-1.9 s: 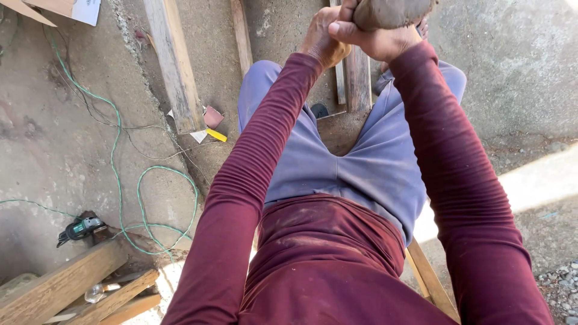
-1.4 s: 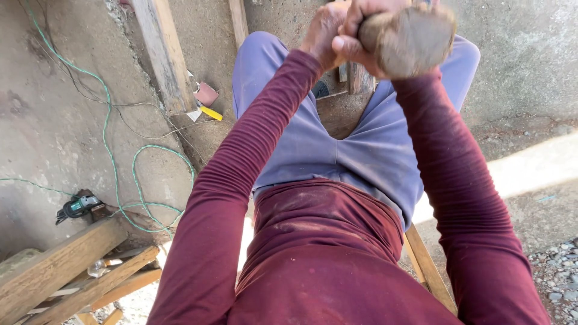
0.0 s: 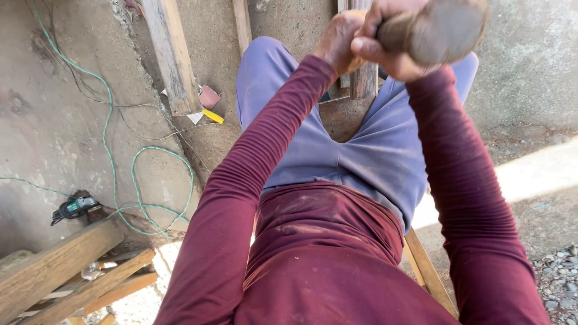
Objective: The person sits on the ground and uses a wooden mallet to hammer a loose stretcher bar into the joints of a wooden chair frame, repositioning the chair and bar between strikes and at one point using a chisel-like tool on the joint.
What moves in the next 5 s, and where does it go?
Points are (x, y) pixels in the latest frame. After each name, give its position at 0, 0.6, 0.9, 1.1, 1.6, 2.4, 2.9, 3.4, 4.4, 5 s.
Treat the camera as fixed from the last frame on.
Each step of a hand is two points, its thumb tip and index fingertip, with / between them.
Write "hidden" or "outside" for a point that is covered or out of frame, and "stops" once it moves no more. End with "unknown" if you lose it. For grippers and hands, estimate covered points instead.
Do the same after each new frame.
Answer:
large knife with wooden handle: (390, 34) (427, 90) (433, 10) (433, 31) (438, 152) (463, 82) (464, 109) (349, 85) (362, 74) (335, 132)
left hand: (371, 37)/(372, 32) (380, 82)/(383, 80) (377, 18)/(382, 18) (379, 29)/(385, 22) (375, 125)/(383, 118) (384, 59)/(393, 55) (384, 95)/(394, 93) (351, 65)/(346, 56) (358, 65)/(349, 61) (359, 109)/(377, 73)
right hand: (352, 43)/(370, 45) (385, 96)/(400, 99) (399, 18)/(407, 26) (398, 36)/(413, 37) (415, 145)/(422, 147) (443, 77)/(450, 77) (439, 104)/(450, 107) (333, 88)/(347, 78) (333, 76)/(354, 71) (316, 116)/(333, 112)

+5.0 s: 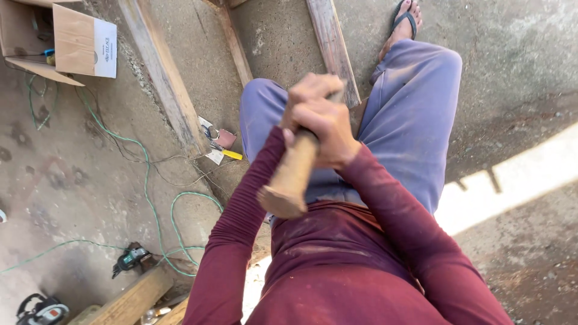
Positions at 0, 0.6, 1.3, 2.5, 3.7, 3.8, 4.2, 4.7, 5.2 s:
large knife with wooden handle: (304, 146) (320, 141) (322, 89) (352, 157) (365, 132) (359, 84) (361, 118) (333, 193) (234, 199)
left hand: (322, 121)/(329, 87) (326, 103)/(327, 92) (318, 79)/(314, 71) (348, 123)/(348, 117) (348, 103)/(346, 99) (345, 79)/(341, 73) (348, 91)/(345, 82) (345, 153)/(349, 144) (284, 173)/(280, 160)
right hand: (285, 135)/(299, 128) (301, 133)/(313, 130) (296, 93)/(312, 85) (319, 151)/(332, 149) (325, 127)/(341, 128) (320, 94)/(335, 91) (318, 121)/(334, 119) (322, 203)/(318, 179) (336, 111)/(348, 70)

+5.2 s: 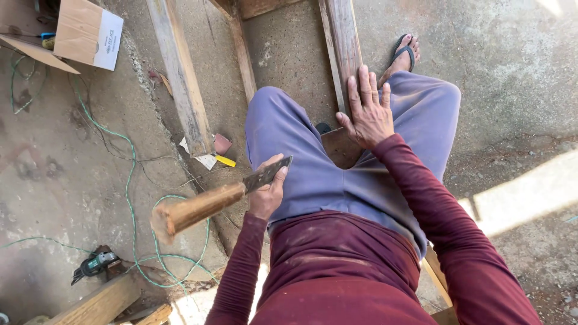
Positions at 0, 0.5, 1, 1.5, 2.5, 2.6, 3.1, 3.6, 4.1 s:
large knife with wooden handle: (233, 191) (279, 125) (341, 138) (321, 97) (352, 161) (336, 152) (341, 122) (356, 39) (357, 68)
wooden stool frame: (341, 32) (344, 29) (345, 32) (349, 29) outside stops
left hand: (285, 168)/(282, 156) (329, 112)/(331, 103) (352, 110)/(358, 100) (346, 87)/(355, 70) (339, 165)/(346, 153) (341, 161)/(349, 152) (352, 130)/(351, 99) (340, 32)/(336, 25) (343, 54)/(338, 49)
right hand: (338, 114)/(352, 76) (371, 101)/(349, 109) (367, 104)/(348, 105) (369, 107)/(344, 108) (364, 159)/(359, 126) (355, 187)/(341, 143) (315, 143)/(316, 130) (310, 49)/(323, 46) (313, 81)/(330, 78)

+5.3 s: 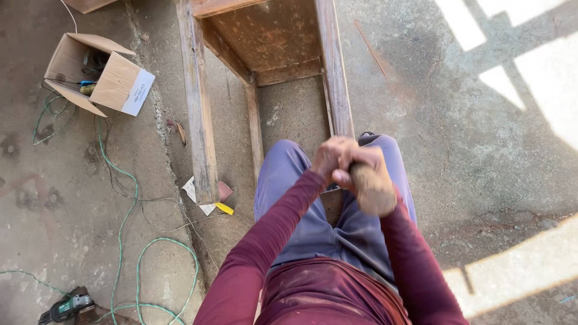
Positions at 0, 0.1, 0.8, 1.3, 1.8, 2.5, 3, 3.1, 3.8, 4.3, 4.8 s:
large knife with wooden handle: (363, 175) (362, 203) (371, 142) (373, 211) (380, 250) (473, 246) (492, 242) (489, 250) (449, 223) (329, 175) (265, 178)
wooden stool frame: (280, 59) (280, 59) (280, 59) (280, 59) (280, 59) (280, 59) (280, 59) (280, 59) (262, 49) (247, 41) (272, 66)
left hand: (353, 156)/(354, 148) (355, 174)/(357, 168) (354, 140)/(353, 132) (360, 197)/(361, 188) (360, 226)/(377, 198) (377, 157)/(375, 138) (358, 116)/(355, 98) (363, 138)/(359, 121) (363, 169)/(352, 153) (339, 210)/(342, 209) (288, 192)/(291, 192)
right hand: (331, 176)/(346, 173) (331, 198)/(346, 194) (343, 146)/(354, 146) (343, 214)/(356, 212) (348, 241)/(359, 242) (473, 246)/(467, 251) (494, 245)/(491, 249) (492, 249)/(487, 255) (448, 213)/(446, 217) (334, 157)/(337, 147) (357, 185)/(367, 170)

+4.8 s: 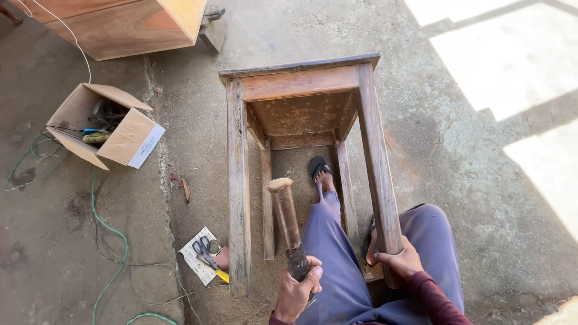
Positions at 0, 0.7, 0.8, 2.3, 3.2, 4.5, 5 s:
large knife with wooden handle: (294, 249) (278, 250) (281, 252) (339, 212) (357, 141) (371, 219) (360, 134)
wooden stool frame: (300, 126) (303, 132) (308, 138) (297, 147) stops
left hand: (321, 269)/(322, 267) (306, 267)/(308, 266) (308, 266)/(311, 265) (356, 233)/(358, 233) (353, 159)/(348, 144) (362, 222)/(360, 210) (350, 155)/(353, 142)
right hand: (378, 254)/(385, 238) (396, 252)/(399, 237) (408, 262)/(410, 247) (404, 247)/(397, 205) (361, 138)/(359, 127) (366, 223)/(373, 214) (350, 138)/(348, 134)

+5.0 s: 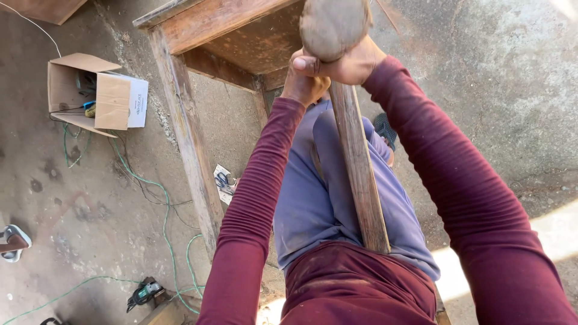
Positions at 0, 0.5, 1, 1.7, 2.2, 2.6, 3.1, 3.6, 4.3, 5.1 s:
large knife with wooden handle: (329, 43) (343, 81) (356, 175) (351, 32) (389, 43) (395, 111) (417, 219) (330, 58) (360, 129) (338, 144)
left hand: (332, 66)/(332, 47) (350, 89)/(339, 65) (351, 151)/(357, 144) (337, 48)/(333, 18) (350, 59)/(350, 57) (361, 107)/(359, 101) (380, 187)/(378, 179) (336, 80)/(333, 62) (349, 118)/(347, 107) (352, 133)/(353, 119)
right hand: (297, 73)/(300, 61) (323, 102)/(325, 87) (321, 195)/(336, 180) (310, 56)/(326, 48) (353, 53)/(362, 53) (366, 122)/(375, 121) (379, 220)/(393, 220) (304, 84)/(314, 65) (322, 157)/(343, 147) (316, 165)/(328, 148)

